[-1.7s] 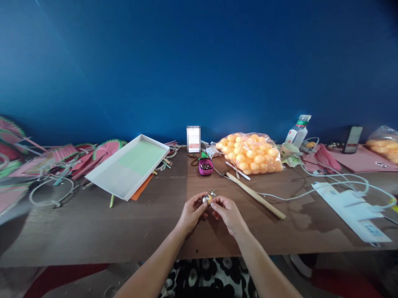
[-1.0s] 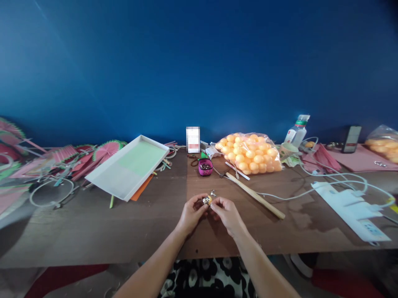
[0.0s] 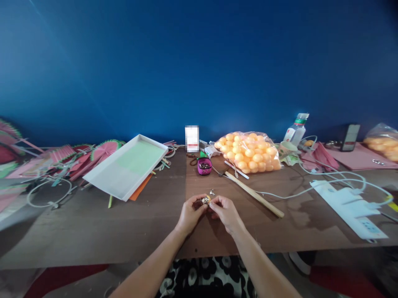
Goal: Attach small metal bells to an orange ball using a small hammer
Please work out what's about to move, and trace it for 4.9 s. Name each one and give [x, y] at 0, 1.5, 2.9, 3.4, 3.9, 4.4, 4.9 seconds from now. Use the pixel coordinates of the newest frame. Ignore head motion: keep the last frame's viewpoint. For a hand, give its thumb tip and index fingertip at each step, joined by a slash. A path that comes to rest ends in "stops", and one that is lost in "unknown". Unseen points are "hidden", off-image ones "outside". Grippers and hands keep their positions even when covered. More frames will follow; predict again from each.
left hand: [208, 206]/[206, 196] [207, 205]/[205, 196] [202, 198]/[200, 194] [202, 199]/[200, 194] [201, 199]/[200, 194] [206, 203]/[200, 193] [206, 203]/[201, 192]

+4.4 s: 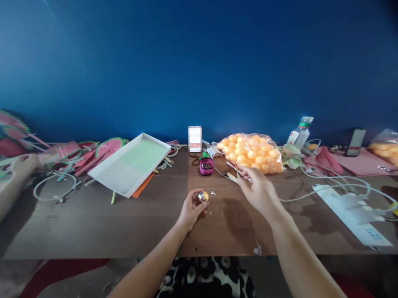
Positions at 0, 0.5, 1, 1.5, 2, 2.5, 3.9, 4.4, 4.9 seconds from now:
small wooden-handled hammer: [254, 194] [250, 192] [243, 205] [244, 204] [254, 195] [258, 197] stops
left hand: [208, 203]/[202, 192] [208, 203]/[203, 192] [209, 204]/[205, 194] [210, 205]/[205, 195] [200, 196]/[200, 195] [196, 194]/[201, 190] [203, 200]/[205, 192] [206, 200]/[207, 192] [207, 201]/[207, 193]
right hand: [239, 183]/[238, 175] [244, 192]/[242, 184] [236, 205]/[226, 196] [236, 204]/[227, 194] [248, 191]/[245, 183] [223, 197]/[220, 195] [212, 202]/[210, 201] [210, 201]/[210, 204] [209, 202]/[210, 205]

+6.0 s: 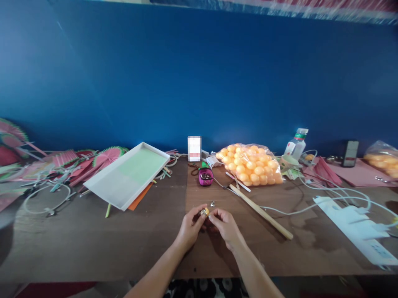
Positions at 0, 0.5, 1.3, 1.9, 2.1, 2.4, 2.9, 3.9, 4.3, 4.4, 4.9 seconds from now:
small wooden-handled hammer: [259, 210] [259, 210] [260, 211] [244, 217] [244, 219] [244, 216] [253, 210] [257, 212] stops
left hand: [207, 215]/[207, 206] [207, 215]/[207, 206] [201, 211]/[203, 204] [200, 211]/[203, 203] [200, 210]/[202, 203] [204, 214]/[203, 203] [201, 211]/[203, 205] [200, 211]/[201, 202] [204, 213]/[204, 206] [204, 214]/[205, 206] [206, 216]/[206, 205]
right hand: [208, 214]/[210, 219] [208, 214]/[210, 218] [235, 202]/[235, 199] [238, 213]/[236, 209] [235, 219]/[231, 216] [235, 217]/[227, 213] [243, 203]/[241, 198] [216, 209]/[216, 211] [210, 213]/[208, 212] [210, 214]/[208, 212] [209, 216]/[209, 217]

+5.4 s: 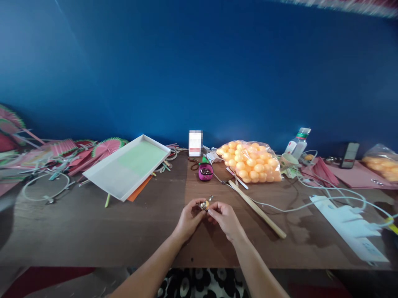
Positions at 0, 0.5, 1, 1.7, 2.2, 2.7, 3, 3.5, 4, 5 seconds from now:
small wooden-handled hammer: [255, 207] [255, 207] [255, 207] [255, 207] [255, 207] [255, 207] [255, 207] [255, 207] [253, 209] [244, 222]
right hand: [208, 210]/[209, 211] [208, 210]/[209, 212] [208, 210]/[209, 212] [208, 210]/[210, 213] [209, 211]/[211, 213] [209, 211]/[210, 213] [209, 210]/[211, 211] [242, 195]/[242, 190] [244, 203]/[244, 199] [236, 219]/[231, 213]

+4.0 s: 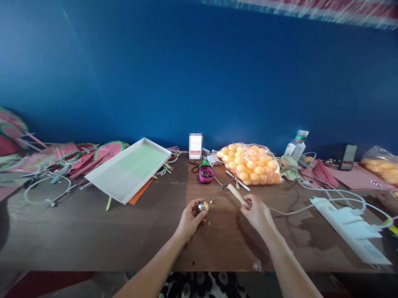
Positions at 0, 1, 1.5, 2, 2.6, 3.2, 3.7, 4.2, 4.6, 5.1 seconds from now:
small wooden-handled hammer: [254, 211] [246, 224] [247, 225] [249, 225] [249, 226] [250, 226] [252, 227] [248, 226] [250, 225] [251, 226]
left hand: [207, 211]/[203, 201] [208, 214]/[205, 202] [208, 214]/[205, 203] [207, 216]/[205, 205] [206, 218]/[205, 204] [206, 218]/[205, 204] [209, 218]/[205, 205] [200, 207]/[203, 199] [203, 210]/[204, 200] [204, 211]/[203, 201]
right hand: [245, 205]/[244, 201] [238, 221]/[233, 215] [238, 219]/[233, 213] [238, 219]/[233, 212] [239, 218]/[235, 212] [239, 219]/[235, 213] [241, 219]/[238, 212] [238, 218]/[235, 212] [240, 218]/[236, 211] [240, 222]/[234, 215]

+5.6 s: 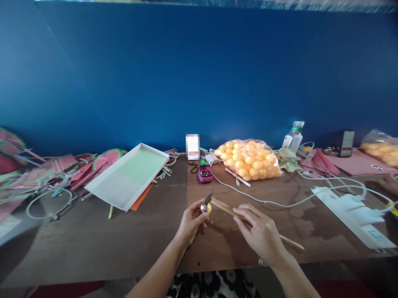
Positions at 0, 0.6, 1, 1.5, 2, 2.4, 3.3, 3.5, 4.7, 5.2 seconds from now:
small wooden-handled hammer: [251, 222] [252, 222] [256, 203] [260, 202] stops
left hand: [208, 214]/[205, 201] [209, 214]/[207, 203] [207, 211]/[203, 198] [201, 205]/[201, 199] [200, 205]/[201, 199] [201, 207]/[201, 200] [202, 210]/[201, 200] stops
right hand: [241, 218]/[234, 212] [239, 218]/[231, 213] [246, 197]/[244, 194] [230, 195]/[225, 193] [215, 203]/[213, 207] [217, 211]/[213, 211] [213, 206]/[213, 205] [211, 208]/[210, 209] [207, 209]/[207, 211] [206, 210]/[207, 212]

